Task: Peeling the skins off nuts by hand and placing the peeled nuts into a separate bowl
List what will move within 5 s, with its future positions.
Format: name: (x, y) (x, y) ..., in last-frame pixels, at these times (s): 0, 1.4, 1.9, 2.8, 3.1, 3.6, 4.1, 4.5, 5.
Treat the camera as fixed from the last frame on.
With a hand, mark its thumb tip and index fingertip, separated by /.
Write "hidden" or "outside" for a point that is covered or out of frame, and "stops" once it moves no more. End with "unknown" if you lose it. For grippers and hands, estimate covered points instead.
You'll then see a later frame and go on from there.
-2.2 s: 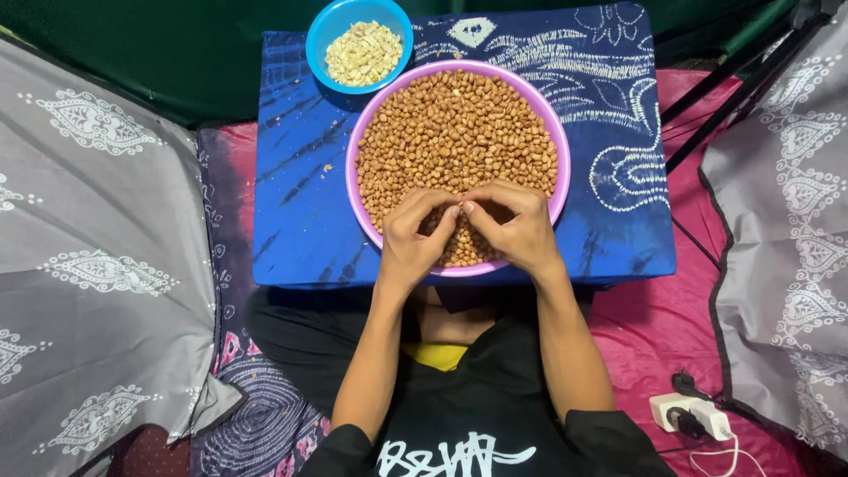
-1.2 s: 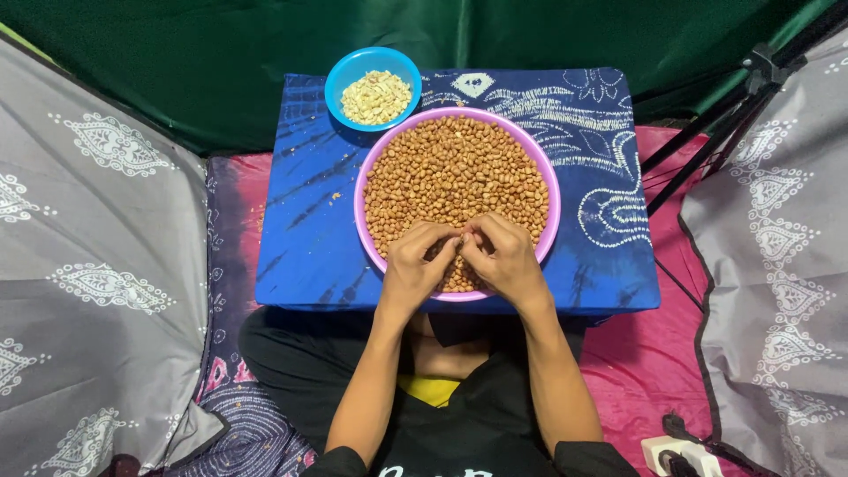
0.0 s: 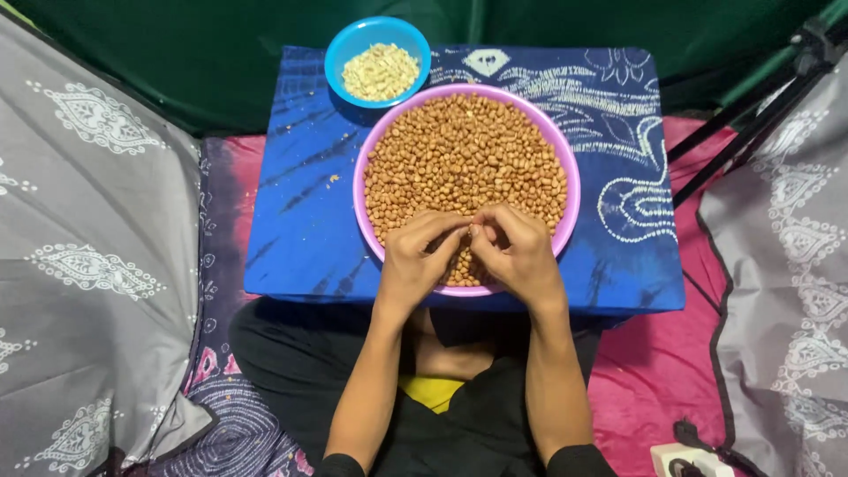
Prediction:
peanut: (470, 225) (484, 177) (481, 182) (478, 203) (479, 201) (476, 192) (474, 184) stops
left hand: (463, 230)/(472, 224) (480, 176)/(479, 173) (479, 178)/(476, 177) (476, 205)/(466, 207) (475, 205)/(468, 204) (467, 199)/(460, 200) (466, 190)/(465, 186) (468, 181)/(479, 171) (474, 180)/(488, 159)
right hand: (471, 227)/(475, 228) (486, 178)/(499, 189) (487, 184)/(491, 191) (485, 202)/(498, 215) (482, 196)/(494, 212) (495, 184)/(483, 186) (486, 181)/(478, 176) stops

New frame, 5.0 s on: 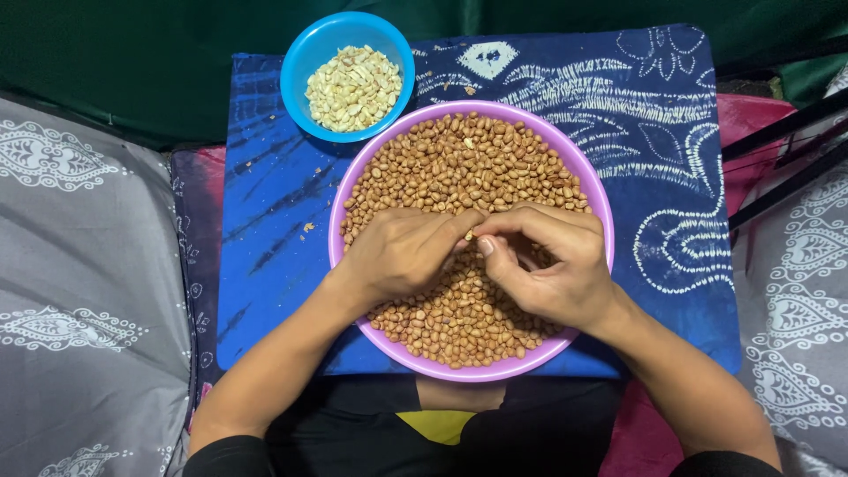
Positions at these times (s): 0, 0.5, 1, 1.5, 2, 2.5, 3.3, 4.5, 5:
left hand: (468, 239)/(486, 204) (459, 253)/(482, 204) (464, 248)/(481, 201) (466, 248)/(490, 199) (469, 247)/(495, 195) (451, 243)/(482, 198) (463, 249)/(450, 256) (457, 245)/(450, 253) (462, 245)/(459, 252)
right hand: (484, 237)/(479, 239) (482, 230)/(482, 236) (485, 230)/(477, 231) (480, 231)/(481, 236) (485, 230)/(484, 237) (468, 229)/(470, 229) (476, 236)/(474, 237) stops

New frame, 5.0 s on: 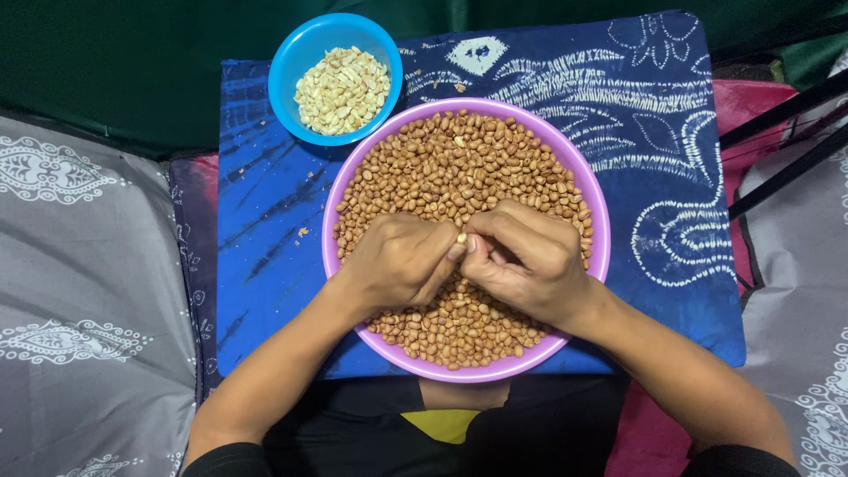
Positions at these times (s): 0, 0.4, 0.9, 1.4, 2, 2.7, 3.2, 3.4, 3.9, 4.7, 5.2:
peanut: (461, 238) (457, 230) (457, 226) (460, 226) (463, 232) (462, 228) (465, 235) (467, 239) (459, 227) (459, 218) (457, 218)
left hand: (456, 241)/(454, 249) (450, 234)/(446, 248) (447, 230)/(464, 221) (449, 230)/(463, 219) (452, 233)/(456, 231) (453, 230)/(459, 224) (462, 231)/(458, 231) (465, 232)/(460, 236) (449, 236)/(461, 216) (447, 224)/(469, 197) (448, 235)/(465, 195)
right hand: (471, 232)/(464, 234) (481, 228)/(459, 222) (474, 226)/(466, 225) (479, 227)/(469, 224) (475, 230)/(465, 231) (478, 225)/(465, 227) (480, 228)/(464, 228) (475, 230)/(468, 235) (498, 217)/(487, 229) (478, 224)/(461, 216) (473, 220)/(466, 217)

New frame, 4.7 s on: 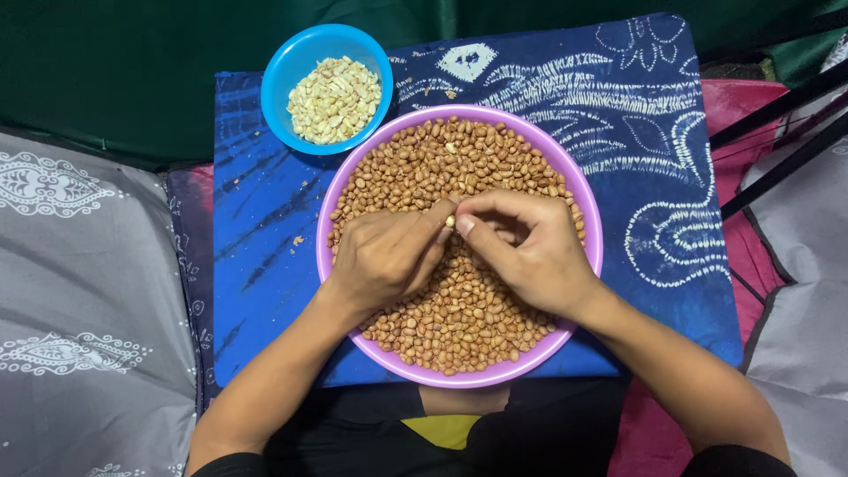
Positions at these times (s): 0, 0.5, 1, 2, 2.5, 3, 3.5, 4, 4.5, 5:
left hand: (439, 228)/(459, 200) (439, 239)/(455, 198) (435, 227)/(444, 219) (442, 229)/(445, 222) (439, 225)/(445, 225) (451, 238)/(453, 235) (444, 237)/(455, 230) (445, 237)/(452, 233) (445, 241)/(449, 240) (448, 244)/(440, 248)

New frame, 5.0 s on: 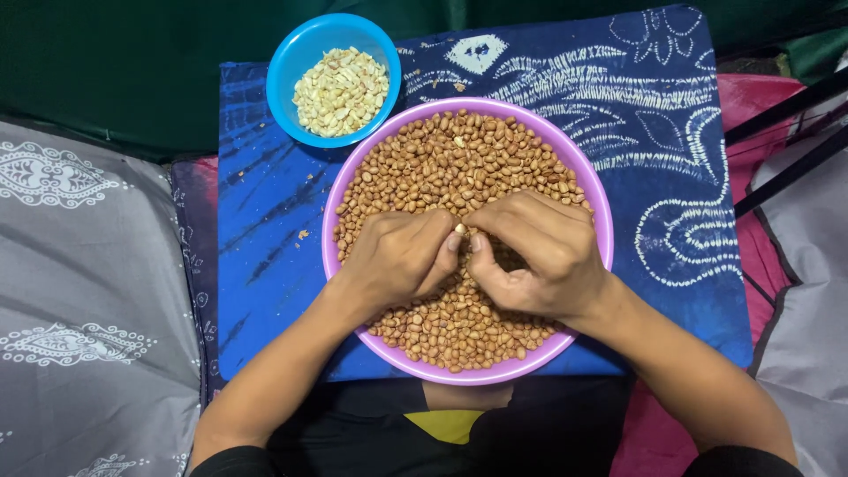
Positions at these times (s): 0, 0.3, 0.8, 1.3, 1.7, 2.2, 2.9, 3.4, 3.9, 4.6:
left hand: (455, 238)/(446, 241) (459, 241)/(447, 243) (454, 239)/(447, 241) (454, 245)/(452, 240) (446, 237)/(455, 218) (442, 228)/(457, 211) (458, 223)/(463, 217) (457, 220)/(459, 221) (468, 228)/(467, 229) (449, 230)/(471, 208)
right hand: (480, 233)/(469, 226) (472, 226)/(469, 227) (469, 229)/(467, 226) (489, 212)/(485, 220) (474, 225)/(466, 220) (472, 231)/(467, 224) (474, 234)/(467, 231) (478, 236)/(463, 233) (476, 235)/(465, 229) (470, 230)/(466, 218)

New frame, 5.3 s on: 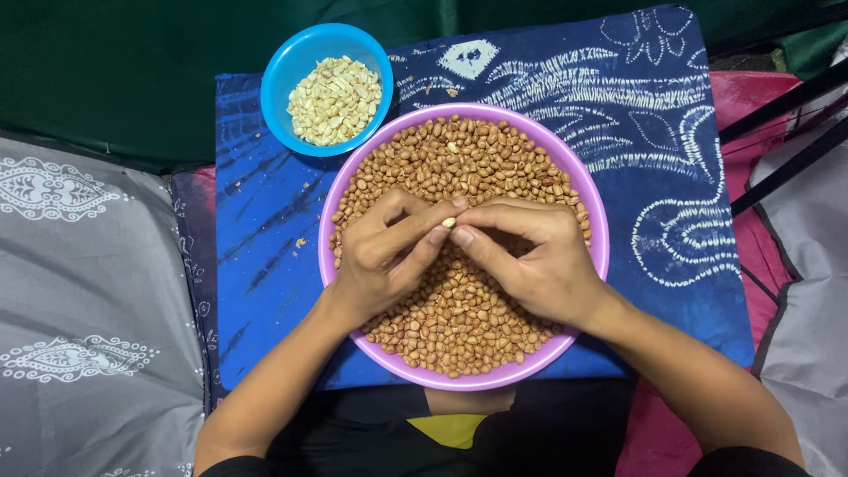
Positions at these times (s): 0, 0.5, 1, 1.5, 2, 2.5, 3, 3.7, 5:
peanut: (449, 223) (449, 225) (437, 215) (361, 159) hidden hidden hidden hidden hidden
left hand: (443, 227)/(462, 204) (446, 224)/(457, 208) (428, 225)/(428, 210) (355, 182)/(347, 163) (411, 244)/(365, 256) (444, 270)/(423, 228) (440, 256)/(434, 234) (450, 270)/(443, 230) (458, 268)/(463, 253)
right hand: (467, 230)/(450, 229) (465, 236)/(448, 232) (451, 218)/(443, 216) (372, 158)/(368, 163) (449, 204)/(479, 229) (518, 258)/(500, 228) (505, 258)/(488, 242) (497, 250)/(477, 235) (487, 278)/(481, 266)

